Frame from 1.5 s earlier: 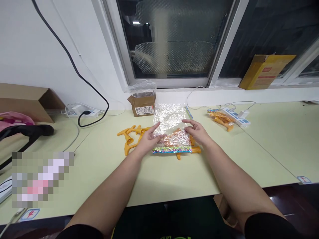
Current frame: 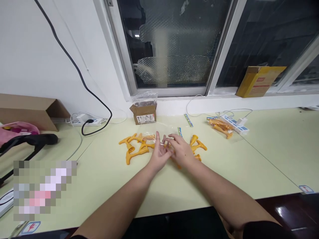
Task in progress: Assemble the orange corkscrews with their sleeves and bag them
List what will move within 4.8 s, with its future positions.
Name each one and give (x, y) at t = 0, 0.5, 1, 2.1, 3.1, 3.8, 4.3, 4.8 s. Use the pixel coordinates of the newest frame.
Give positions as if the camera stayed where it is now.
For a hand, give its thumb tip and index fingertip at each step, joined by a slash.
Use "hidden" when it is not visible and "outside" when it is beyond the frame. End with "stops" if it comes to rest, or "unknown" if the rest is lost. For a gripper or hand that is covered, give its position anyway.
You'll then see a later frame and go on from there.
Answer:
empty clear plastic bag with colorful header: (165, 133) (173, 124) (174, 115) (175, 121) (175, 121) hidden hidden hidden
clear bag of orange corkscrews: (222, 127) (222, 127) (222, 127) (216, 122) (211, 129) (167, 133) (170, 140) (176, 141)
left hand: (173, 149)/(156, 132) (178, 163)/(178, 141) (175, 162)/(179, 145) (175, 162)/(180, 153) (172, 156)/(177, 155) (171, 147)/(166, 138) (166, 142)/(163, 140) (171, 149)/(165, 138)
right hand: (170, 147)/(165, 140) (186, 121)/(183, 121) (181, 122)/(176, 121) (214, 126)/(221, 121) (215, 123)/(215, 123) (181, 126)/(184, 128) (188, 132)/(182, 131) (191, 126)/(189, 126)

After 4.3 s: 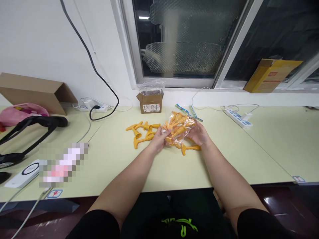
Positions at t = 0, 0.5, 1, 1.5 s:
clear bag of orange corkscrews: (179, 126) (186, 126) (184, 125) (187, 125)
left hand: (172, 130)/(168, 128) (176, 137)/(170, 127) (176, 138)/(167, 126) (178, 144)/(172, 129)
right hand: (194, 121)/(188, 121) (198, 116)/(195, 116) (192, 106)/(189, 110) (201, 100)/(200, 104)

